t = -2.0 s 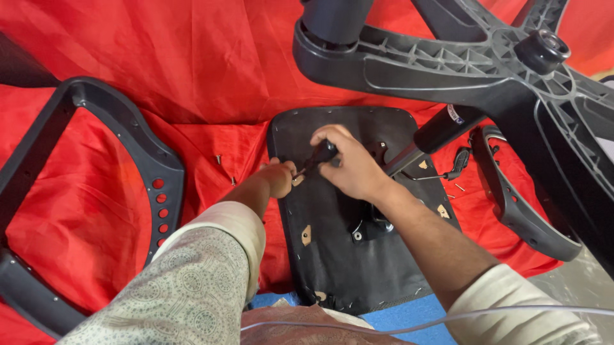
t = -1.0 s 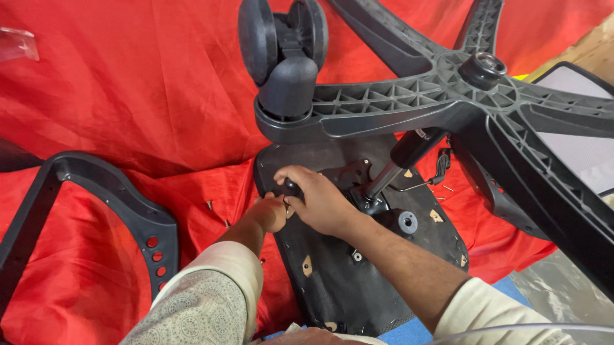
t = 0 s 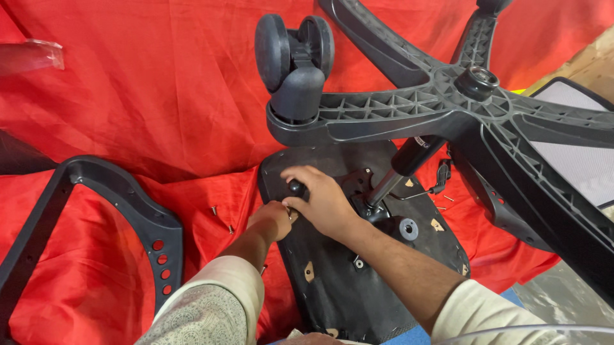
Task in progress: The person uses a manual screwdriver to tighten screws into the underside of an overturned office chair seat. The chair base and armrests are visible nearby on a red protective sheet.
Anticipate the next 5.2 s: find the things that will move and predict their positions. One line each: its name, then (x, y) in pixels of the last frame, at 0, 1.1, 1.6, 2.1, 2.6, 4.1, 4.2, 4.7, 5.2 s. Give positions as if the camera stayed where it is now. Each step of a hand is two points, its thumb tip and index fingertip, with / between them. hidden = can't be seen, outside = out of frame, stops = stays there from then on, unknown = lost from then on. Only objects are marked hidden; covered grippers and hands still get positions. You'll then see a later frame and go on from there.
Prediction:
black-handled screwdriver: (296, 192) (294, 189) (292, 185) (290, 178) (295, 179) (295, 183) stops
left hand: (297, 214)/(284, 217) (297, 205)/(301, 206) (289, 201)/(299, 195) (293, 196)/(300, 183) (296, 199)/(292, 187) (296, 198)/(301, 191) stops
right hand: (287, 203)/(284, 177) (293, 198)/(284, 177) (289, 195)/(279, 169) (284, 185)/(277, 166) (293, 184)/(288, 160) (295, 189)/(287, 172) (292, 189)/(285, 172) (290, 193)/(281, 175) (287, 192)/(283, 174)

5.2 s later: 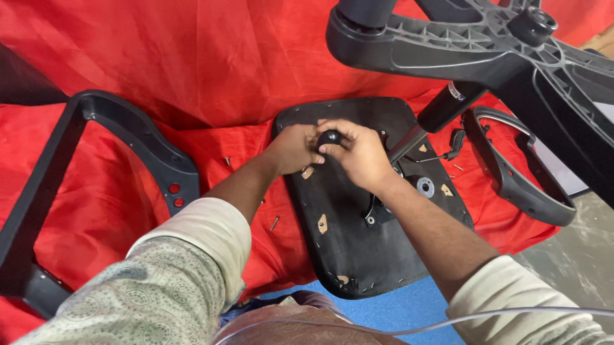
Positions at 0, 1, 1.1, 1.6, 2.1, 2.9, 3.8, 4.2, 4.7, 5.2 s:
black-handled screwdriver: (326, 143) (327, 144) (329, 147) (331, 149) (333, 153) (348, 163) (336, 158) (325, 156) stops
left hand: (325, 158)/(331, 148) (304, 178)/(310, 174) (303, 178)/(308, 174) (311, 175)/(303, 169) (306, 178)/(304, 171) (292, 184)/(307, 170) stops
right hand: (320, 148)/(317, 129) (327, 144)/(325, 120) (336, 151)/(330, 128) (328, 153)/(333, 128) (319, 150)/(333, 142) (344, 167)/(354, 161) (330, 170)/(331, 149) (327, 163)/(326, 146) (315, 155)/(334, 145) (324, 164)/(322, 143)

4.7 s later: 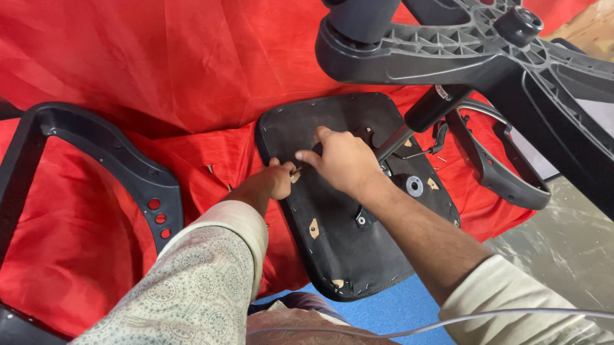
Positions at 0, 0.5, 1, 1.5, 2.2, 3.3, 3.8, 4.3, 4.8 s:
left hand: (284, 186)/(295, 170) (282, 187)/(292, 171) (279, 187)/(289, 170) (277, 188)/(295, 169) (278, 188)/(296, 171) (295, 170)/(305, 160) (295, 166)/(301, 166) (305, 177)/(305, 171) (310, 171)/(309, 164)
right hand: (304, 158)/(323, 146) (314, 167)/(311, 145) (315, 161)/(324, 130) (312, 163)/(314, 141) (327, 161)/(318, 145) (306, 164)/(310, 150) (304, 158)/(311, 141) (309, 175)/(305, 166) (319, 158)/(321, 143)

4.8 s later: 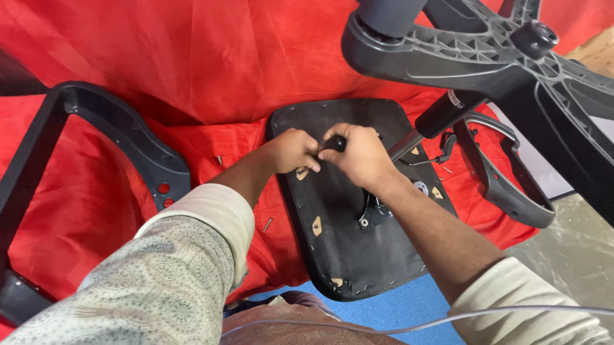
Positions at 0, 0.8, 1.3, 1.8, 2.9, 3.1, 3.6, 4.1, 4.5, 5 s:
black-handled screwdriver: (330, 148) (329, 148) (334, 145) (333, 145) (321, 142) (320, 143) stops
left hand: (316, 170)/(315, 164) (318, 167)/(321, 150) (316, 162)/(321, 147) (318, 169)/(311, 160) (316, 169)/(310, 159) (317, 169)/(311, 159) (312, 165)/(305, 164) (314, 168)/(314, 165) (316, 162)/(319, 157) (311, 169)/(312, 156)
right hand: (327, 157)/(330, 142) (330, 159)/(325, 142) (322, 153)/(332, 134) (319, 151)/(318, 123) (320, 155)/(318, 131) (319, 155)/(316, 132) (313, 161)/(307, 135) (313, 157)/(301, 129) (316, 149)/(307, 127) (318, 149)/(308, 126)

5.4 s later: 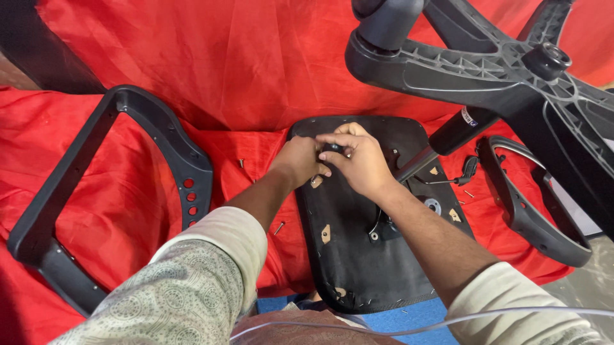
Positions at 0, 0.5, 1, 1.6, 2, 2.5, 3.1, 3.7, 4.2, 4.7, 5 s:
left hand: (325, 173)/(321, 163) (321, 170)/(319, 161) (332, 167)/(331, 161) (325, 162)/(325, 160) (335, 170)/(339, 156) (323, 171)/(324, 165) (326, 176)/(326, 165) (327, 177)/(325, 165) (322, 166)/(323, 159) (330, 171)/(323, 161) (332, 165)/(340, 150)
right hand: (325, 158)/(318, 137) (324, 152)/(320, 129) (329, 152)/(326, 129) (331, 151)/(332, 127) (335, 151)/(331, 124) (332, 155)/(327, 130) (328, 160)/(324, 139) (329, 156)/(328, 135) (331, 152)/(329, 130) (332, 154)/(330, 130) (338, 149)/(335, 120)

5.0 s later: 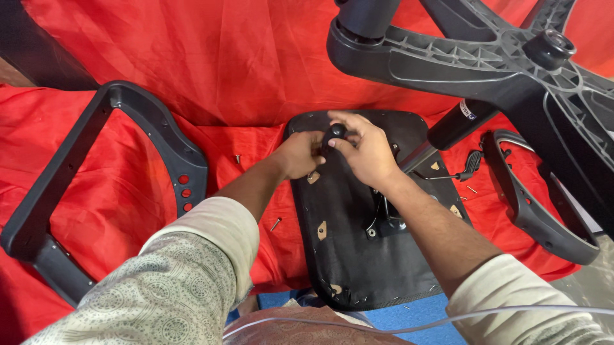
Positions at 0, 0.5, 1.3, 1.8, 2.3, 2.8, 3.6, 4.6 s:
left hand: (328, 159)/(336, 144) (320, 169)/(314, 154) (323, 157)/(325, 148) (323, 162)/(331, 152) (325, 166)/(318, 153) (327, 166)/(323, 156) (330, 164)/(327, 154) (330, 162)/(332, 152)
right hand: (332, 143)/(329, 114) (325, 145)/(319, 124) (331, 139)/(326, 111) (325, 142)/(318, 125) (325, 143)/(322, 119) (326, 143)/(327, 120) (331, 143)/(330, 121) (334, 141)/(334, 115)

